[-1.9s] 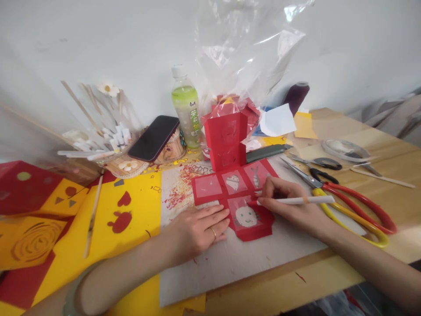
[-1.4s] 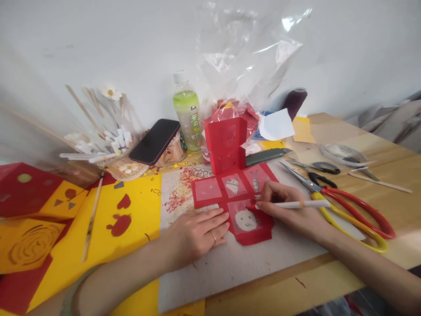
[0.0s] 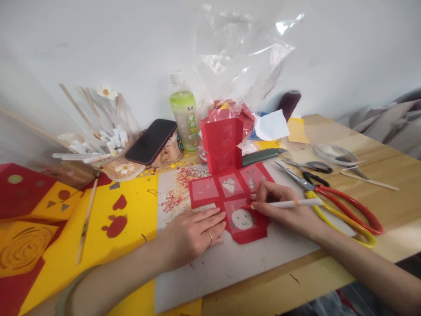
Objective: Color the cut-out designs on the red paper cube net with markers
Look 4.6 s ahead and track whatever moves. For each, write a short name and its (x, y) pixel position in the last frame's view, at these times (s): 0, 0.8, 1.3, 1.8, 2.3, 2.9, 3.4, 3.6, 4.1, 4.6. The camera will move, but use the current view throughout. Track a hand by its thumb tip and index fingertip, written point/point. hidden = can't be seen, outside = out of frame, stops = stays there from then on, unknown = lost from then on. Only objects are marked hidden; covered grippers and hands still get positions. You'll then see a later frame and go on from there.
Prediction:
red paper cube net: (229, 184) (229, 184) (229, 184) (229, 184) (229, 184) (229, 184) (227, 186) (228, 184) (229, 182) (228, 175)
white marker with orange-pink band: (286, 205) (288, 204) (287, 204) (286, 204) (296, 198) (278, 185) (263, 196) (268, 183) (269, 183) (323, 181)
left hand: (224, 237)/(225, 224) (222, 238)/(225, 224) (222, 238)/(226, 224) (224, 237)/(225, 224) (223, 237)/(226, 224) (195, 202)/(207, 194) (206, 203)/(203, 184) (198, 189)/(196, 177) (212, 170)/(212, 173) (205, 154)/(203, 159)
right hand: (252, 203)/(266, 208) (253, 203)/(268, 209) (252, 203)/(268, 207) (252, 201)/(267, 207) (257, 189)/(272, 198) (261, 180)/(258, 172) (243, 194)/(234, 186) (252, 180)/(248, 168) (256, 182)/(250, 171) (291, 173)/(294, 159)

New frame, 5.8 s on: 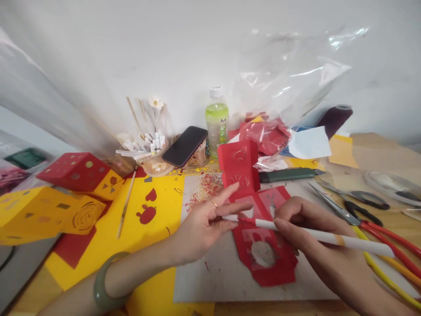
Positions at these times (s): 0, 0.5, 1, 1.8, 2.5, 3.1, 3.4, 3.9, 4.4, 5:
white marker with orange-pink band: (316, 235) (283, 216) (264, 203) (230, 177) (165, 142) (162, 134) (159, 124) (116, 73) (280, 199) (243, 210)
white marker with blue band: hidden hidden hidden hidden hidden hidden hidden (222, 127) (322, 219) (317, 236)
left hand: (235, 222)/(242, 182) (238, 230)/(240, 235) (239, 230)/(234, 249) (212, 195)/(218, 195) (158, 145)/(155, 147) (154, 140)/(150, 141) (149, 130)/(148, 130) (171, 112)/(174, 121) (273, 214)/(267, 227) (242, 222)/(247, 245)
right hand: (270, 218)/(284, 237) (252, 214)/(260, 228) (241, 201)/(246, 219) (243, 210)/(262, 236) (252, 228)/(260, 241) (254, 233)/(263, 246) (256, 231)/(262, 245) (257, 216)/(246, 194) (279, 201)/(279, 220) (273, 232)/(281, 243)

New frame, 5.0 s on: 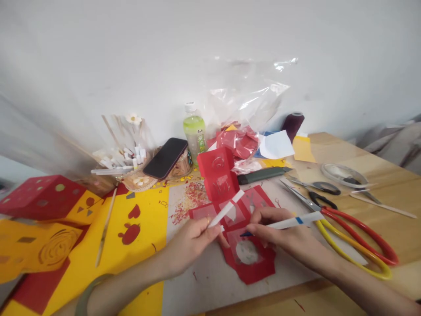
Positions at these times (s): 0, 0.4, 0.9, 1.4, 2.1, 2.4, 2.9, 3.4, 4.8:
white marker with blue band: (283, 225) (277, 236) (275, 237) (276, 238) (277, 239) (277, 239) (276, 238) (292, 235) (287, 236)
right hand: (248, 227)/(257, 237) (242, 232)/(254, 239) (240, 232)/(252, 240) (241, 233)/(252, 241) (241, 234)/(253, 242) (242, 235)/(253, 243) (241, 233)/(252, 241) (252, 227)/(266, 234) (251, 231)/(264, 239)

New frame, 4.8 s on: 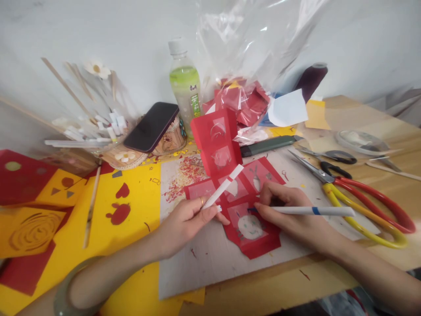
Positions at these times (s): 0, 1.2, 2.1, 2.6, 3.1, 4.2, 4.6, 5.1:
white marker with blue band: (301, 211) (302, 210) (304, 211) (301, 213) (305, 212) (305, 212) (306, 215) (312, 209)
right hand: (257, 206)/(272, 215) (257, 207)/(272, 215) (257, 207)/(273, 215) (256, 207)/(271, 215) (257, 208)/(272, 216) (262, 208)/(277, 216) (259, 208)/(272, 215) (260, 198)/(280, 211)

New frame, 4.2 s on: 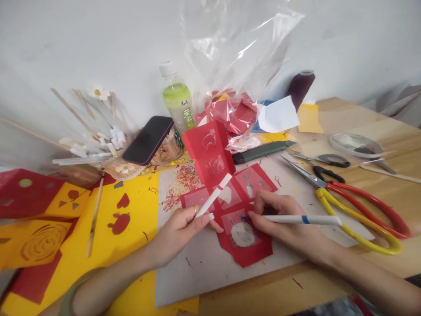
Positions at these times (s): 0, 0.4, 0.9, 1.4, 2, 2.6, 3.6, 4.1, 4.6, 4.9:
white marker with blue band: (292, 219) (293, 222) (296, 217) (279, 228) (276, 229) (276, 228) (278, 228) (278, 228) (278, 228) (286, 213)
right hand: (252, 215)/(265, 223) (250, 215)/(261, 222) (249, 206)/(268, 219) (239, 221)/(254, 230) (239, 223)/(254, 232) (239, 222)/(252, 231) (238, 220)/(253, 229) (239, 220)/(254, 229) (239, 220)/(255, 231) (243, 210)/(259, 219)

